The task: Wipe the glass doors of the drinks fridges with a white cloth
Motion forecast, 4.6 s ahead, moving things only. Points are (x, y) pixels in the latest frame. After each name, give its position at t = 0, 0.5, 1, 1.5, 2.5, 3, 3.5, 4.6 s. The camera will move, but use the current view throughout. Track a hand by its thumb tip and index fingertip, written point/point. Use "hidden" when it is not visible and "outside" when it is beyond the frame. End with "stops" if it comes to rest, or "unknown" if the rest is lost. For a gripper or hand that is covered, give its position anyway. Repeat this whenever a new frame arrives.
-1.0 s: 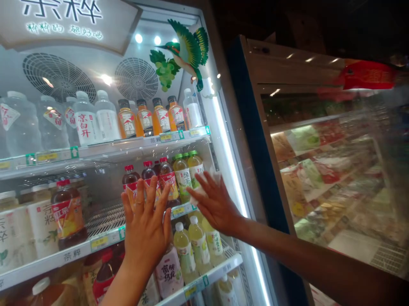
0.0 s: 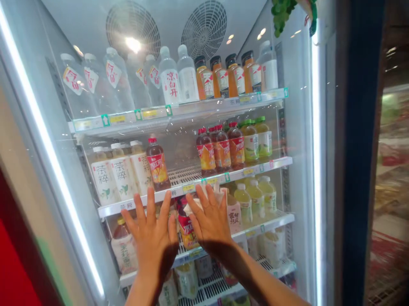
white cloth: (204, 202) (198, 208) (206, 214) (263, 213) (296, 203) (246, 220) hidden (236, 203)
left hand: (171, 215)/(168, 193) (171, 232)/(169, 215) (186, 231)/(178, 213) (239, 231)/(240, 211) (246, 235)/(251, 217) (212, 246)/(214, 227) (169, 264)/(167, 248) unknown
right hand: (192, 207)/(187, 189) (188, 222)/(184, 204) (196, 228)/(194, 210) (250, 218)/(252, 200) (280, 214)/(288, 197) (234, 236)/(234, 217) unknown

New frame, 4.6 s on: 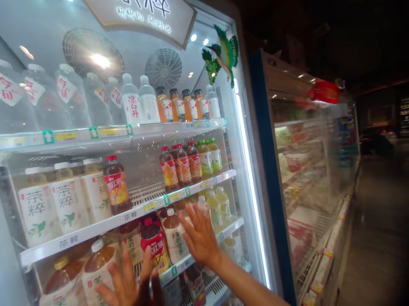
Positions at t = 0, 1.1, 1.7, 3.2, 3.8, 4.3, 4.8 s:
white cloth: (194, 217) (257, 182) (206, 187) (176, 228) (240, 226) (255, 211) (252, 202)
right hand: (187, 235)/(179, 220) (245, 192)/(248, 175) (189, 209)/(194, 185) (164, 254)/(162, 230) (225, 234)/(225, 217) (242, 222)/(246, 205) (240, 215)/(245, 198)

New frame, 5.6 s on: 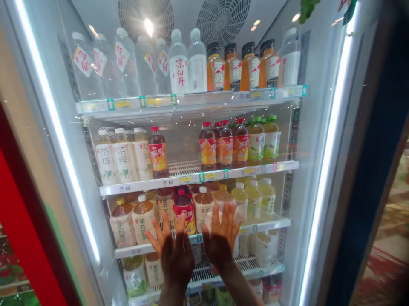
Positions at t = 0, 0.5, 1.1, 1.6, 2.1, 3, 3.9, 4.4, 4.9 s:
white cloth: (224, 218) (183, 215) (167, 228) (209, 223) (268, 204) (332, 181) (206, 219) (178, 256) (211, 258)
left hand: (182, 235)/(182, 219) (150, 241)/(149, 223) (138, 243)/(131, 226) (178, 230)/(178, 214) (226, 223)/(235, 208) (256, 219)/(270, 202) (163, 240)/(166, 226) (140, 267)/(134, 251) (182, 275)/(186, 261)
right hand: (204, 222)/(206, 203) (168, 223)/(174, 207) (153, 235)/(149, 216) (197, 229)/(192, 212) (253, 213)/(256, 196) (308, 193)/(324, 175) (191, 233)/(190, 217) (162, 266)/(152, 253) (199, 258)/(199, 247)

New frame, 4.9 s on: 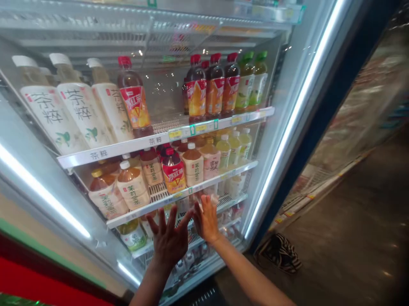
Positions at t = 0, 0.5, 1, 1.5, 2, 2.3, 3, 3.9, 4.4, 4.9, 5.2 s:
white cloth: (208, 202) (249, 173) (275, 156) (288, 154) (249, 141) (226, 104) outside (255, 26) outside (340, 9) (307, 14)
left hand: (185, 223)/(191, 211) (226, 200)/(246, 188) (251, 190)/(271, 176) (249, 185)/(267, 171) (219, 162)/(236, 140) (192, 149)/(204, 119) (101, 126)/(75, 64) (220, 71)/outside (297, 48)/(314, 7) (289, 47)/outside (264, 40)/outside
right hand: (196, 206)/(198, 197) (233, 185)/(242, 172) (258, 171)/(272, 157) (267, 165)/(281, 150) (240, 150)/(235, 138) (222, 126)/(209, 108) (136, 77)/(95, 14) (233, 72)/(233, 14) (308, 44)/outside (300, 55)/outside (275, 64)/outside

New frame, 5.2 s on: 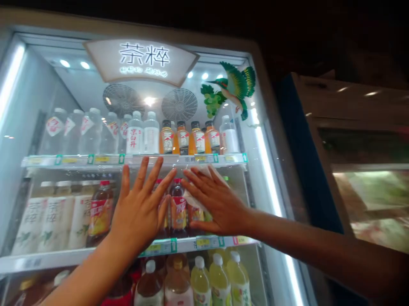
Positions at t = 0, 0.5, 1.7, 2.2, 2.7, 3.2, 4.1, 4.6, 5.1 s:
white cloth: (198, 187) (130, 161) (69, 262) (150, 235) (231, 253) (273, 250) (167, 297) outside outside
left hand: (170, 198)/(175, 170) (89, 202)/(92, 173) (28, 281)/(19, 246) (98, 288)/(96, 253) (187, 283)/(188, 251) (213, 286)/(217, 255) outside outside outside
right hand: (189, 214)/(183, 170) (105, 203)/(110, 158) (61, 267)/(57, 236) (132, 261)/(130, 233) (214, 262)/(218, 235) (251, 255)/(258, 229) outside/(148, 295) outside outside

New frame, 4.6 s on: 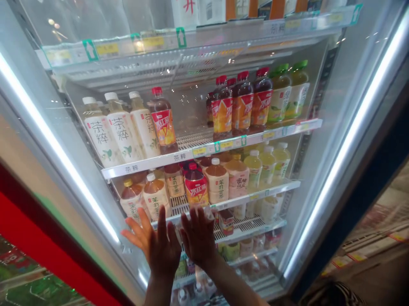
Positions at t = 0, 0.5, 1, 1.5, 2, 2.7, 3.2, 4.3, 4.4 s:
white cloth: (199, 216) (223, 208) (263, 207) (316, 203) (345, 175) (310, 195) (246, 212) (274, 215) (295, 200)
left hand: (167, 224)/(161, 210) (189, 236)/(195, 224) (234, 228)/(246, 214) (278, 216)/(294, 200) (278, 212)/(296, 196) (257, 223)/(267, 207) (197, 233)/(196, 221) (234, 225)/(239, 209) (243, 222)/(251, 206)
right hand: (185, 221)/(182, 208) (203, 220)/(208, 208) (245, 214)/(257, 201) (294, 205)/(310, 192) (314, 192)/(339, 176) (291, 200)/(313, 187) (226, 216)/(237, 202) (258, 217)/(261, 206) (276, 206)/(287, 194)

